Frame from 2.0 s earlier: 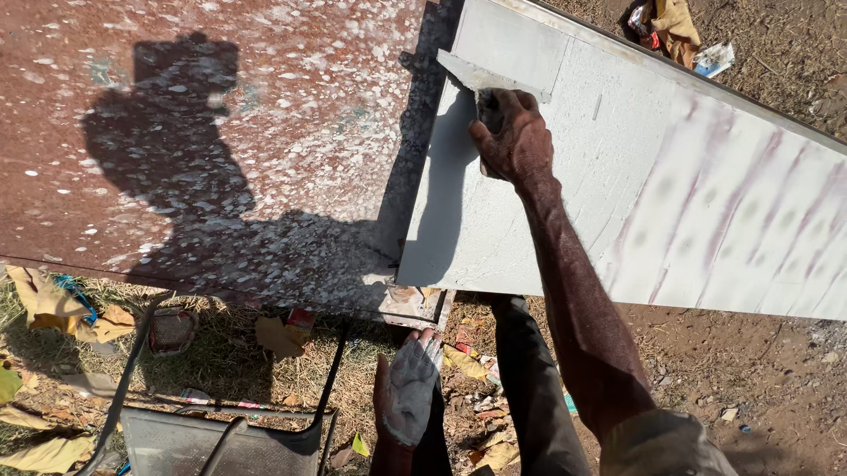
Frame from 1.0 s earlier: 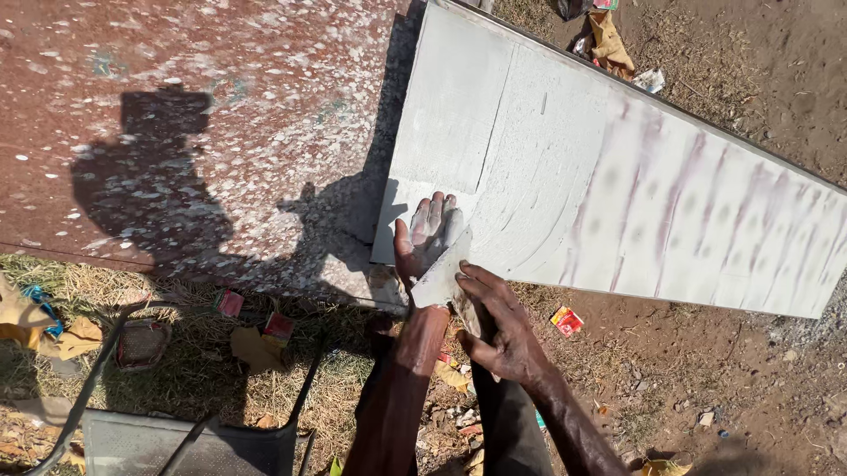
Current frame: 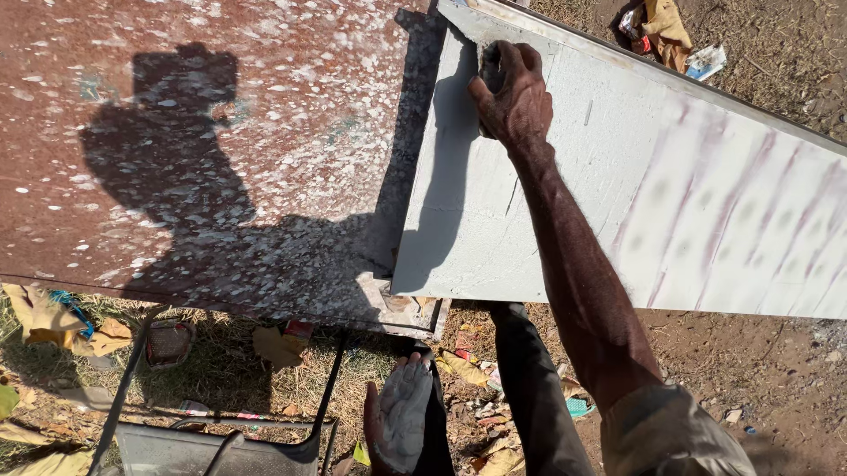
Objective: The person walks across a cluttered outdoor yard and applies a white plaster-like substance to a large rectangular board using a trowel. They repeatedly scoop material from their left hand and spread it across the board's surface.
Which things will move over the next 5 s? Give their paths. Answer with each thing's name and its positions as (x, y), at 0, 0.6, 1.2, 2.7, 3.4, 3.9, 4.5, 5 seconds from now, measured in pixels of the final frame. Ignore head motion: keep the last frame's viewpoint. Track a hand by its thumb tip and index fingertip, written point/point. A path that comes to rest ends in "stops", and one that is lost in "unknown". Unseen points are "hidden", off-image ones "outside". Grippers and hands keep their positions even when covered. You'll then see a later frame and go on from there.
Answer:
wide metal putty trowel: (492, 42) (470, 193) (530, 391) (671, 157) (652, 108) (614, 242) (512, 355) (554, 341)
left hand: (371, 386)/(405, 366) (351, 376)/(386, 351) (396, 317)/(443, 324) (515, 327)/(507, 312) (531, 356)/(524, 348) (508, 370)/(505, 352) (457, 306)/(479, 307) (416, 299)/(450, 261)
right hand: (478, 90)/(504, 48) (457, 226)/(481, 194) (568, 441)/(506, 399) (666, 203)/(679, 160) (630, 146)/(665, 109) (589, 274)/(621, 245) (511, 402)/(529, 354) (556, 377)/(561, 325)

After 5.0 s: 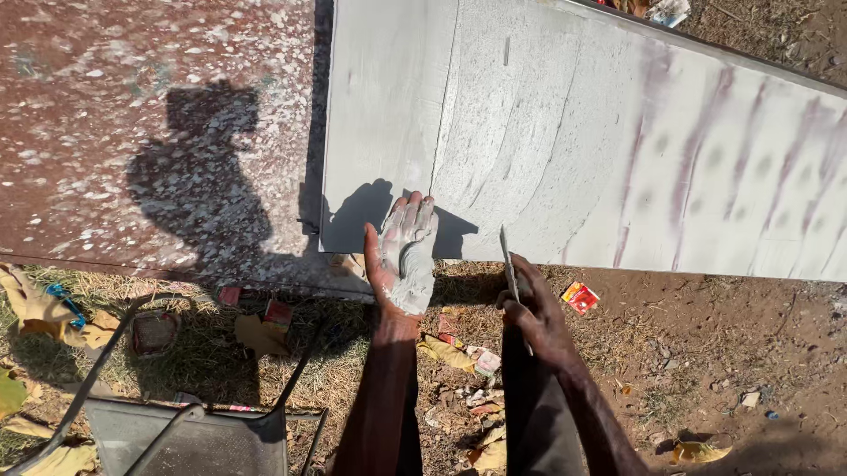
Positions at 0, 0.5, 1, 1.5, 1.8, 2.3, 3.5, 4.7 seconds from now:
wide metal putty trowel: (511, 276) (572, 222) (457, 20) (457, 12) (464, 21) (450, 276) (495, 299) (464, 177)
left hand: (362, 233)/(404, 206) (378, 227)/(430, 209) (388, 344)/(421, 334) (396, 343)/(429, 332) (396, 348)/(428, 338) (431, 287)/(458, 291) (382, 290)/(427, 263) (359, 343)/(396, 333)
right hand: (512, 308)/(518, 262) (598, 233)/(579, 236) (450, 64)/(469, 17) (450, 62)/(471, 14) (454, 67)/(474, 27) (444, 309)/(458, 276) (536, 321)/(495, 305) (452, 219)/(475, 180)

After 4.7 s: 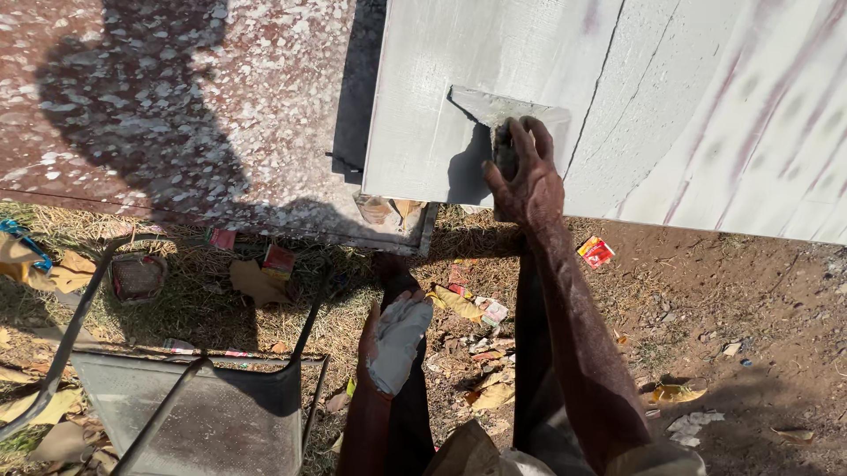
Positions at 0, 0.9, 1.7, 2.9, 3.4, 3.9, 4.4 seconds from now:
wide metal putty trowel: (506, 122) (512, 260) (481, 195) (681, 240) (665, 349) (693, 338) (669, 207)
left hand: (370, 304)/(407, 294) (355, 215)/(412, 178) (354, 288)/(390, 270) (580, 173)/(605, 154) outside (690, 189)/(775, 238) (612, 143)/(649, 128)
right hand: (486, 172)/(516, 127) (502, 293)/(511, 250) (474, 229)/(491, 196) (709, 280)/(680, 221) (731, 348)/(653, 324) (749, 338)/(682, 317) (671, 268)/(694, 204)

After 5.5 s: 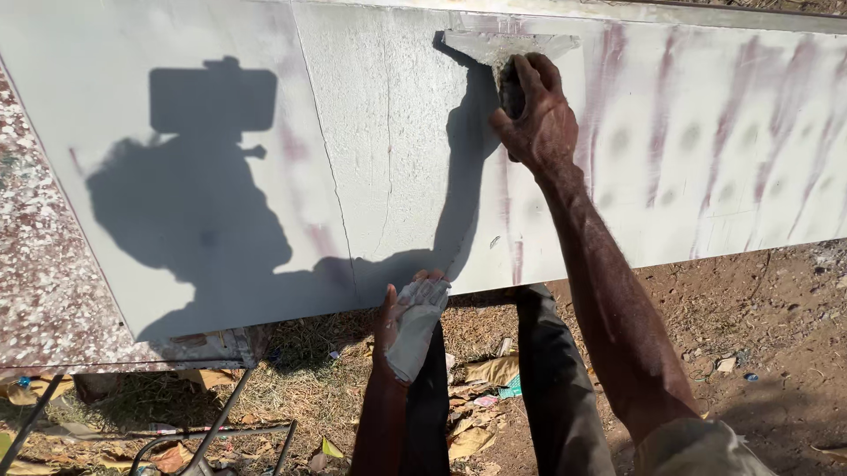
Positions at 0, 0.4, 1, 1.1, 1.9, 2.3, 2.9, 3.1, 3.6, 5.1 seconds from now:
wide metal putty trowel: (506, 61) (499, 33) (512, 164) (511, 180) (477, 314) (492, 383) (555, 326) (602, 246) (549, 45) (506, 287)
left hand: (386, 288)/(427, 273) (405, 315)/(439, 304) (393, 312)/(431, 300) (386, 316)/(426, 301) (409, 289)/(409, 265) (486, 339)/(546, 268) (433, 266)/(498, 269) (418, 237)/(437, 232) (442, 319)/(458, 306) (411, 320)/(427, 307)
right hand: (501, 122)/(521, 62) (491, 92)/(515, 32) (490, 209)/(521, 165) (489, 226)/(520, 186) (484, 357)/(484, 308) (557, 386)/(490, 381) (620, 329)/(542, 316) (655, 283)/(582, 251) (539, 104)/(565, 43) (480, 320)/(510, 290)

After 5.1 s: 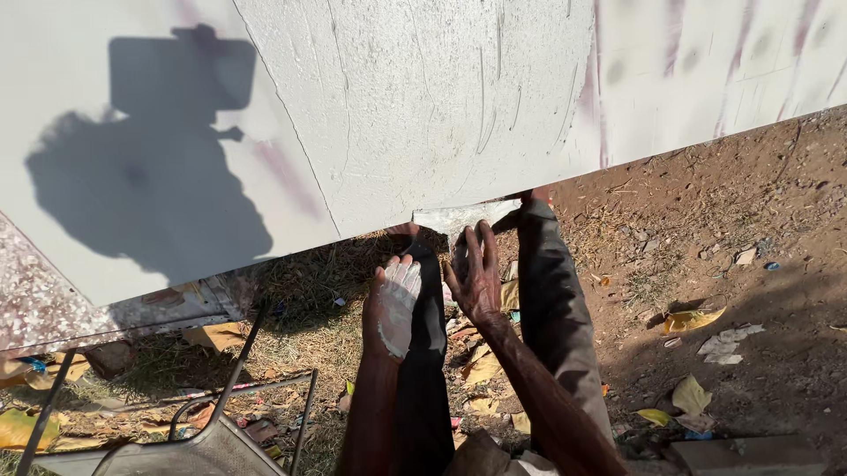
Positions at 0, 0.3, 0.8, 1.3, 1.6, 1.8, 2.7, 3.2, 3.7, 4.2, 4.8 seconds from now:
wide metal putty trowel: (466, 225) (419, 279) (460, 221) (333, 132) outside outside (468, 222) outside outside (301, 10) (405, 278)
left hand: (377, 277)/(395, 264) (390, 213)/(430, 199) (259, 271)/(306, 217) (276, 286)/(316, 242) (321, 340)/(354, 306) (317, 345)/(348, 312) (257, 249)/(306, 200) (332, 317)/(364, 286) (350, 319)/(384, 294) (353, 324)/(384, 297) (377, 281)/(402, 261)
right hand: (446, 264)/(470, 226) (437, 334)/(428, 284) (465, 274)/(451, 236) (365, 186)/(347, 135) (73, 95)/outside (79, 64)/outside (492, 251)/(461, 238) (317, 56)/outside (298, 32)/outside (309, 63)/(318, 6) (406, 308)/(408, 265)

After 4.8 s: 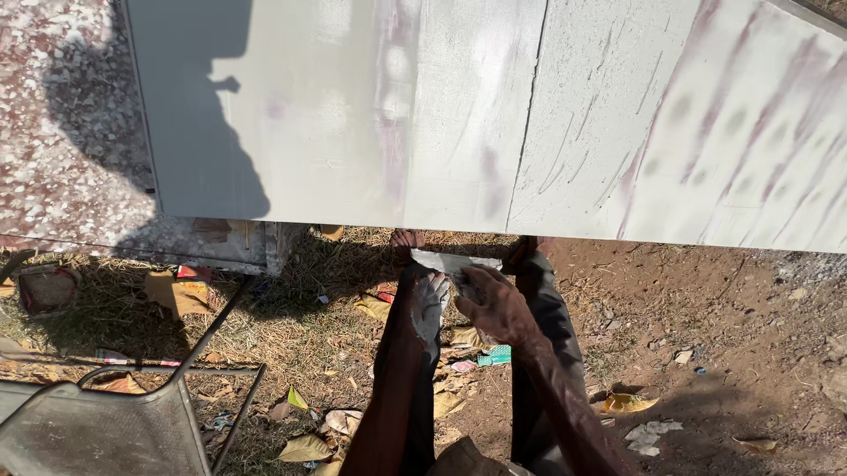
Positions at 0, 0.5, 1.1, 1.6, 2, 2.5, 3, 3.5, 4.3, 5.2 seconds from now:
wide metal putty trowel: (458, 270) (531, 286) (566, 235) (511, 226) (482, 326) (533, 273) (476, 251) (501, 211) outside (473, 267)
left hand: (405, 269)/(433, 259) (461, 219)/(512, 200) (391, 216)/(445, 184) (413, 196)/(472, 185) (453, 218)/(479, 200) (366, 166)/(444, 159) (351, 207)/(407, 166) (329, 157)/(391, 141) (390, 300)/(425, 294) (418, 231)/(452, 222)
right hand: (450, 298)/(464, 259) (546, 343)/(548, 286) (591, 271)/(550, 250) (543, 269)/(525, 234) (534, 309)/(463, 343) (574, 314)/(520, 272) (488, 303)/(483, 249) (507, 244)/(503, 203) (477, 31)/outside (467, 326)/(487, 276)

